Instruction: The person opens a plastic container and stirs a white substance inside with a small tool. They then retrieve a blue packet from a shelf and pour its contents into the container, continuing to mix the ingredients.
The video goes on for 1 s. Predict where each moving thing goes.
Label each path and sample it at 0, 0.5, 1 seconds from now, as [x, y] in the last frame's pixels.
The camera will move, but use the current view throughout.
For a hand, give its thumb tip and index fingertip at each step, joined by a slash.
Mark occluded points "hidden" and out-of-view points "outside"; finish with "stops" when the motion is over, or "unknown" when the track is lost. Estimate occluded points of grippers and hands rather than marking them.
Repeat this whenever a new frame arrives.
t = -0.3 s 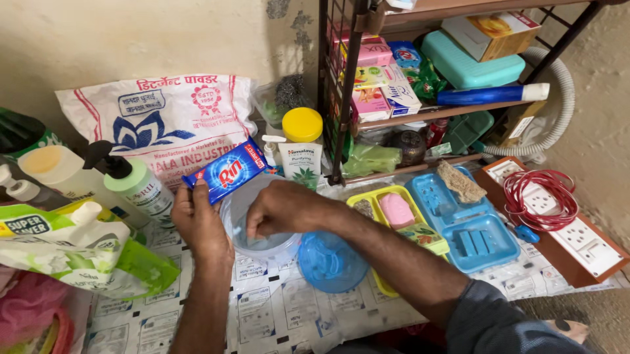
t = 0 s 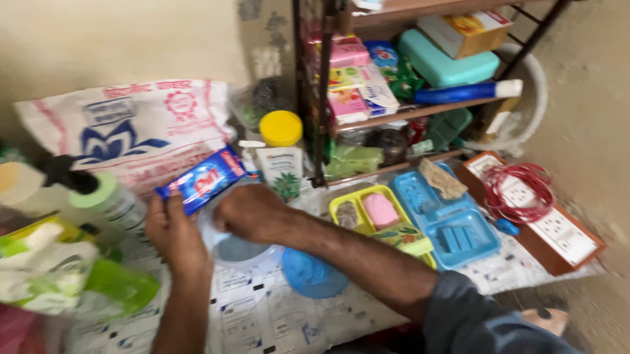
right hand: [231, 229]/[225, 230] [242, 217]/[245, 215] [252, 244]/[243, 242]

